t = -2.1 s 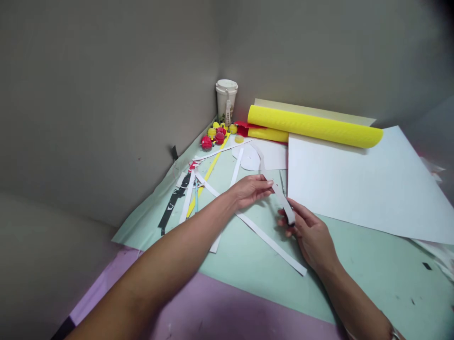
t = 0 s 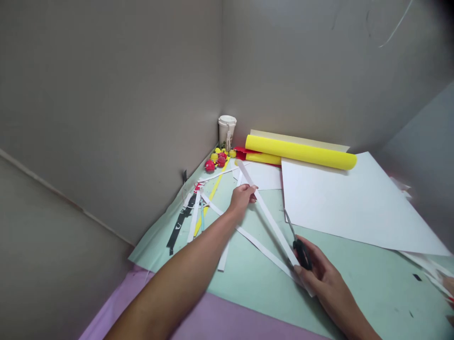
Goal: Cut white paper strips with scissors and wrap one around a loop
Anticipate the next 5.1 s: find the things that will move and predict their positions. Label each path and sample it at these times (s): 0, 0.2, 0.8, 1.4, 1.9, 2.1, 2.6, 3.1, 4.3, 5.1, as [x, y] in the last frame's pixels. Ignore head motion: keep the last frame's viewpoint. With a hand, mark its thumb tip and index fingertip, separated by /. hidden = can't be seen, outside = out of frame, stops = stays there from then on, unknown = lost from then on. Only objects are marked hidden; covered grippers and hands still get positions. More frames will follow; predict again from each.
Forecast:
white paper strip: [268, 217] [270, 226] [269, 225] [265, 226] [266, 228] [267, 229] [266, 226] [267, 227] [307, 177] [259, 213]
black-handled scissors: [297, 242] [299, 244] [300, 245] [299, 247] [299, 247] [298, 247] [298, 246] [299, 246] [397, 123] [287, 137]
left hand: [257, 188]/[257, 191] [247, 182]/[248, 187] [240, 180]/[241, 184] [230, 174]/[230, 179] [226, 174]/[229, 179] [227, 175]/[230, 178] [228, 174]/[230, 175] [234, 174]/[234, 173] [259, 202]/[256, 199] [266, 239]/[266, 216]
right hand: [297, 262]/[296, 238] [300, 265]/[299, 241] [302, 266]/[302, 244] [304, 269]/[300, 246] [304, 270]/[300, 246] [305, 272]/[300, 246] [304, 270]/[301, 246] [305, 267]/[302, 245] [372, 137]/[392, 119] [279, 144]/[285, 135]

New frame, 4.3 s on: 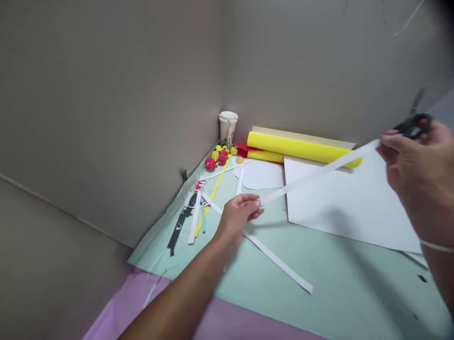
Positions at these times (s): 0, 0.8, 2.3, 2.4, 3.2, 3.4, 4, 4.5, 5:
white paper strip: [312, 177] [261, 214] [256, 212] [254, 212] [262, 215] [263, 214] [254, 208] [259, 211] [256, 208]
black-handled scissors: [411, 119] [291, 134] [278, 216] [276, 217] [274, 217] [274, 218] [276, 217] [280, 214] [280, 220]
left hand: [261, 203]/[259, 199] [269, 241]/[268, 217] [258, 211]/[255, 210] [255, 209]/[251, 209] [265, 219]/[263, 214] [266, 220]/[267, 213] [258, 213]/[253, 198] [270, 222]/[268, 220] [261, 212]/[261, 214]
right hand: [382, 134]/[405, 115] [283, 142]/[288, 132] [276, 232]/[278, 215] [276, 232]/[276, 217] [272, 237]/[275, 216] [271, 239]/[274, 217] [273, 237]/[276, 216] [276, 234]/[281, 214] [291, 225]/[281, 216]

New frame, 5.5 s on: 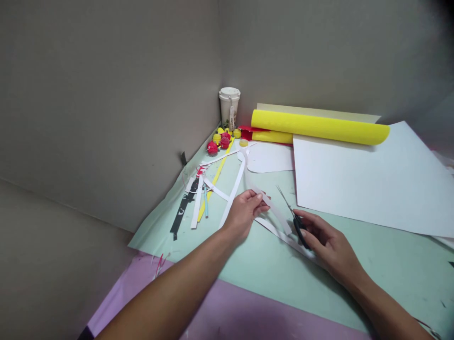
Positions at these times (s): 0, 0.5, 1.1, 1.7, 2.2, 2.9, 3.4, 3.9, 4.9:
black-handled scissors: [294, 216] [290, 222] [288, 224] stops
right hand: [300, 231]/[294, 213] [297, 236]/[288, 219] stops

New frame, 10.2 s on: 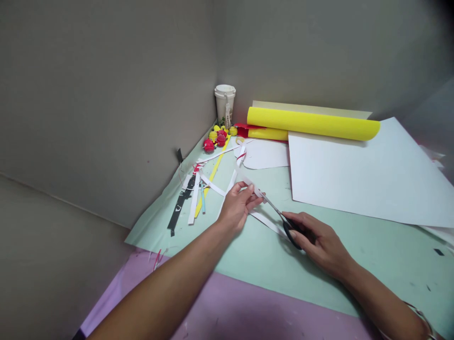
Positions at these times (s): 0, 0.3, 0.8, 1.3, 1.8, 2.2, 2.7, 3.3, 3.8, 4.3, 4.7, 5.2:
left hand: [255, 186]/[251, 186] [255, 186]/[250, 186] [259, 192]/[253, 187] [260, 192]/[256, 188] [259, 192]/[256, 188] [259, 193]/[256, 188] [259, 192]/[256, 188] [260, 193]/[256, 189] [258, 188]/[253, 187] [259, 190]/[256, 189] [260, 192]/[255, 188] [262, 196]/[257, 188]
right hand: [292, 232]/[282, 216] [292, 232]/[282, 217] [296, 228]/[287, 206] [292, 232]/[283, 213] [292, 232]/[281, 214] [291, 232]/[280, 214] [291, 233]/[280, 214] [291, 232]/[280, 214] [295, 229]/[284, 212] [293, 232]/[283, 216] stops

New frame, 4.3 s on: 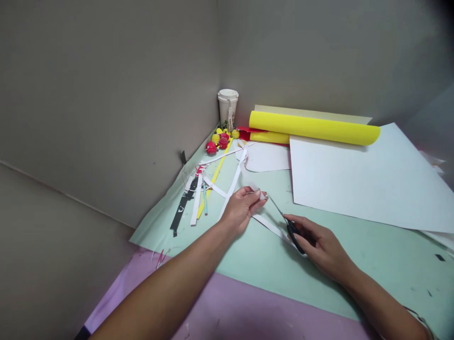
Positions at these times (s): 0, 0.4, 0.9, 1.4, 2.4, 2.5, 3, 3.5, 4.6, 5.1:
white paper strip: [247, 180] [247, 180] [250, 181] [252, 180] [254, 180] stops
left hand: [262, 192]/[258, 191] [262, 195]/[257, 190] [264, 198]/[259, 191] [265, 198]/[260, 191] [266, 198]/[262, 192] [266, 198]/[262, 192] [268, 199]/[263, 193] stops

